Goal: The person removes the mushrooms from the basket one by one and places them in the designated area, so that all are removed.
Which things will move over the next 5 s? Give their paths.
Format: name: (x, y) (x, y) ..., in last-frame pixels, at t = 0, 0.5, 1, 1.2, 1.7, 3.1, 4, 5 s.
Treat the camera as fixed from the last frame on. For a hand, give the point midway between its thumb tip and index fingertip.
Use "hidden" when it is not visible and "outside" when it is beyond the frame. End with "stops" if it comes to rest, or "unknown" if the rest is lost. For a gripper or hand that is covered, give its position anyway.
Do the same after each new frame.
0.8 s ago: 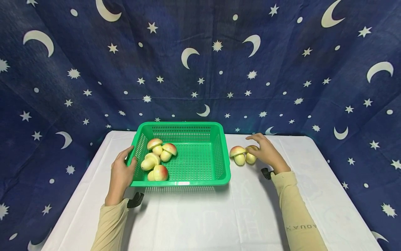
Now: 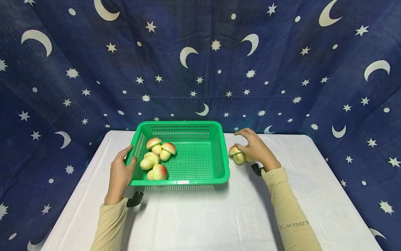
right hand: (236, 140) (227, 140) (219, 139) (216, 139) (207, 136) (195, 140) (191, 142) (179, 145)

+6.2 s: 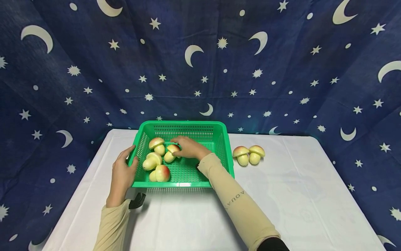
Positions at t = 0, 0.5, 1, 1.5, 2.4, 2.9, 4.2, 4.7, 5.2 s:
yellow toy mushroom with reddish cap: (172, 153) (171, 153) (172, 154) (174, 155) (183, 148) (190, 150) (211, 148) (220, 150) (225, 150)
right hand: (171, 148) (171, 151) (172, 152) (174, 152) (183, 145) (190, 147) (213, 146) (222, 147) (228, 148)

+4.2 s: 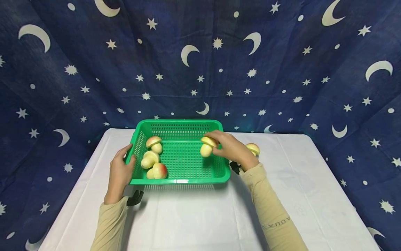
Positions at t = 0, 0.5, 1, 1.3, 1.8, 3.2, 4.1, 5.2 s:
yellow toy mushroom with reddish cap: (207, 146) (216, 147) (221, 147) (224, 146) (230, 147) (249, 149) (258, 151) (267, 157)
right hand: (210, 143) (218, 145) (224, 145) (226, 145) (233, 146) (251, 146) (261, 149) (271, 154)

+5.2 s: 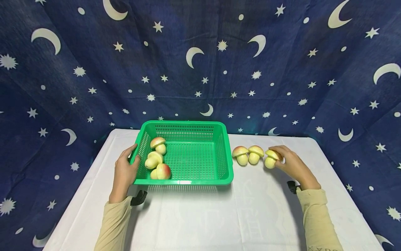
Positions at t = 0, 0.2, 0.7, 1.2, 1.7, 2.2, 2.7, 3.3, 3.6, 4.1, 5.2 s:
right hand: (275, 156) (275, 157) (275, 158) (274, 157) (274, 156) (276, 156) (270, 151) (258, 151) (249, 150) (239, 151) (217, 150)

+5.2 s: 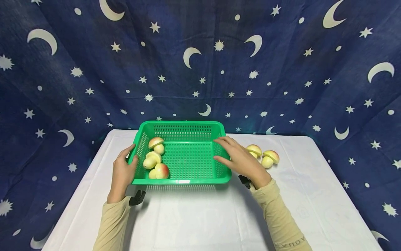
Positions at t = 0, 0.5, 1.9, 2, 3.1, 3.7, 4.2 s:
right hand: (215, 149) (202, 147) (179, 153) (178, 154) (162, 160) (157, 166) (157, 169)

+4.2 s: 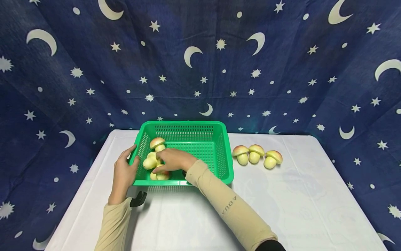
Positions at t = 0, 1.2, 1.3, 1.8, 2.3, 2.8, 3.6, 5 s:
yellow toy mushroom with reddish cap: (160, 174) (160, 173) (160, 173) (160, 172) (163, 170) (169, 168) (181, 162) (208, 157)
right hand: (158, 170) (162, 174) (162, 174) (161, 172) (164, 171) (168, 168) (180, 162) (208, 155)

